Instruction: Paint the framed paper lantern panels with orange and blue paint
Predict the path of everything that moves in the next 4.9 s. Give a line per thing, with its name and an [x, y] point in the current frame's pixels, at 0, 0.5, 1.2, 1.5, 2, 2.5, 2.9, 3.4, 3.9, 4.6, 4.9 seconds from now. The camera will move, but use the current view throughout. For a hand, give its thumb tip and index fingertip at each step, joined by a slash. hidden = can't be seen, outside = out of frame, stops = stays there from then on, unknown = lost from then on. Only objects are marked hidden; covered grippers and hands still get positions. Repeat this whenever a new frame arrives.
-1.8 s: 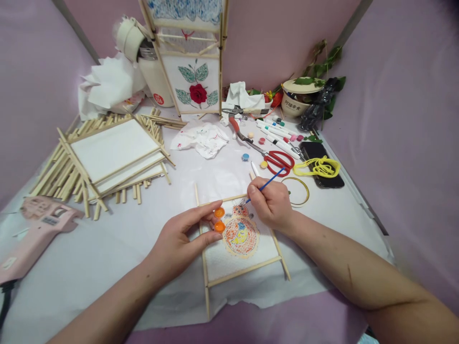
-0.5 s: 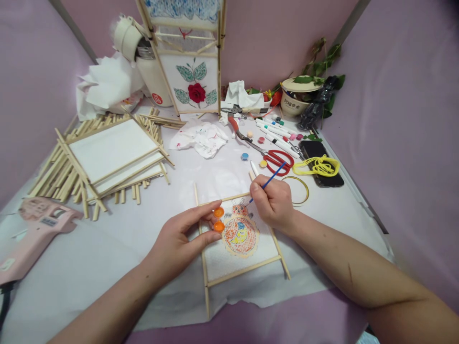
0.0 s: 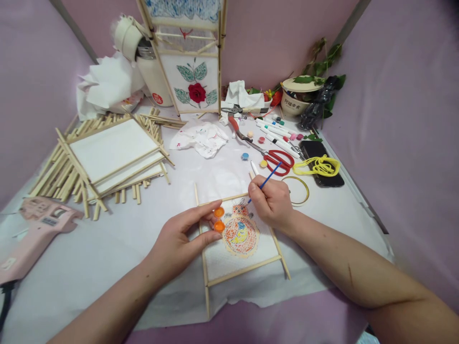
thin blue paintbrush: [263, 184] [263, 184] [262, 185] [264, 184] [282, 221] [276, 221] [279, 186] [267, 185] stops
right hand: [252, 186]/[253, 199] [252, 186]/[254, 200] [251, 186]/[253, 200] [254, 186]/[254, 200] [257, 223]/[246, 227] [252, 224]/[242, 228] [262, 186]/[258, 200] [253, 186]/[254, 200] stops

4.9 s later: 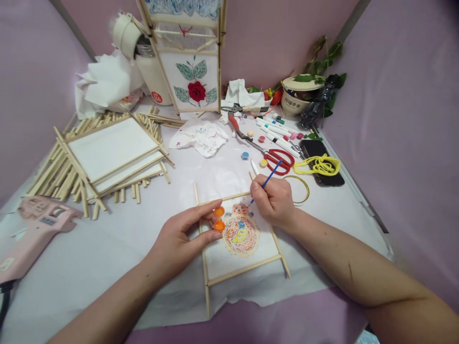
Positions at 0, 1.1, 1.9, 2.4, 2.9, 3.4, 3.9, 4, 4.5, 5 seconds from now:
thin blue paintbrush: [264, 184] [274, 182] [285, 207] [287, 205] [287, 206] [285, 205] [303, 213] [305, 228] [278, 246] [284, 244]
right hand: [253, 184]/[255, 198] [260, 181]/[259, 201] [269, 206]/[262, 213] [269, 204]/[262, 212] [269, 207]/[262, 214] [269, 205]/[262, 212] [285, 210]/[272, 217] [283, 222]/[271, 224] [257, 241]/[241, 238] [261, 239]/[245, 236]

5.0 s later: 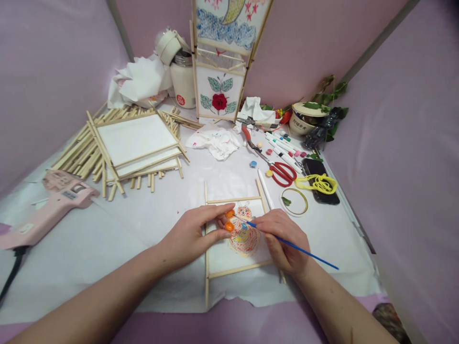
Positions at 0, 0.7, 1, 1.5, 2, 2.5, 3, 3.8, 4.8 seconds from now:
thin blue paintbrush: [288, 243] [288, 217] [286, 217] [283, 218] [287, 217] [292, 216] [292, 217] [290, 213] [282, 221]
right hand: [266, 237]/[254, 231] [273, 213]/[264, 217] [270, 214]/[261, 218] [268, 215]/[259, 219] [271, 214]/[262, 217] [276, 213]/[266, 218] [276, 213]/[267, 219] [277, 210]/[267, 216] [265, 216]/[259, 217]

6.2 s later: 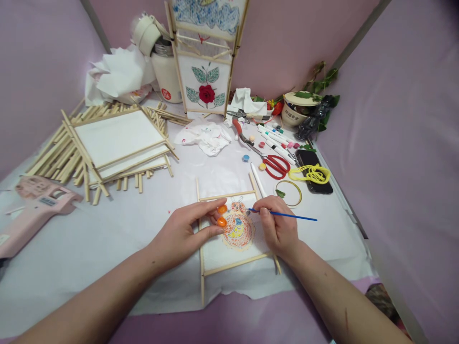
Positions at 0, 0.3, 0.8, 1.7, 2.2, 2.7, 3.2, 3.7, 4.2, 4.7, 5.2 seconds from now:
thin blue paintbrush: [279, 214] [279, 214] [272, 218] [274, 234] [272, 235] [277, 190] [265, 195] stops
right hand: [262, 210]/[255, 212] [262, 210]/[255, 214] [254, 215]/[247, 215] [253, 233]/[245, 222] [250, 235]/[242, 224] [259, 193]/[251, 202] [247, 195]/[243, 204] stops

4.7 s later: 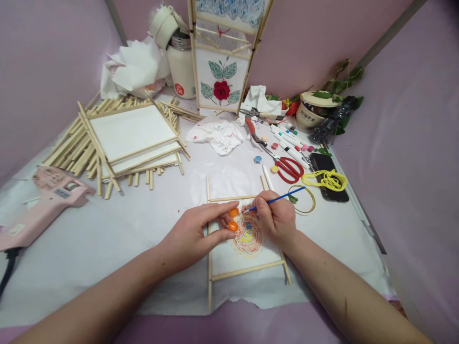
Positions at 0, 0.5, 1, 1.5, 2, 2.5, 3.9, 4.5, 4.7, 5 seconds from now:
thin blue paintbrush: [275, 200] [278, 201] [276, 202] [280, 202] [276, 200] [278, 201] [284, 195] [288, 194] [284, 194] [283, 194]
right hand: [258, 201]/[253, 208] [261, 201]/[255, 209] [259, 202]/[255, 211] [261, 201]/[257, 209] [261, 201]/[256, 209] [262, 200]/[257, 209] [271, 194]/[264, 206] stops

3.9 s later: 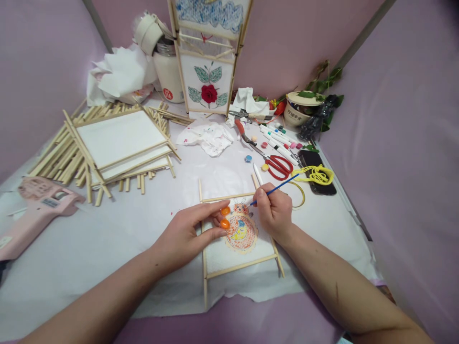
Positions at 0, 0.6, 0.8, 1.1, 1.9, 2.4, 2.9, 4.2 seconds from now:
thin blue paintbrush: [272, 191] [276, 190] [272, 190] [271, 190] [274, 187] [300, 186] [281, 204] [280, 208]
small orange paint pot with flip lid: [225, 218] [225, 217] [225, 218] [225, 218] [220, 211] [221, 207] [220, 211] [217, 210]
left hand: [226, 230]/[230, 203] [226, 229]/[231, 203] [226, 229]/[230, 202] [226, 230]/[230, 203] [222, 223]/[223, 196] [223, 221]/[224, 192] [225, 227]/[224, 195] [222, 230]/[222, 195]
right hand: [259, 192]/[254, 203] [262, 191]/[257, 202] [260, 191]/[256, 202] [260, 191]/[255, 202] [267, 186]/[257, 196] [284, 185]/[272, 185] [269, 210]/[263, 211] [270, 210]/[262, 211]

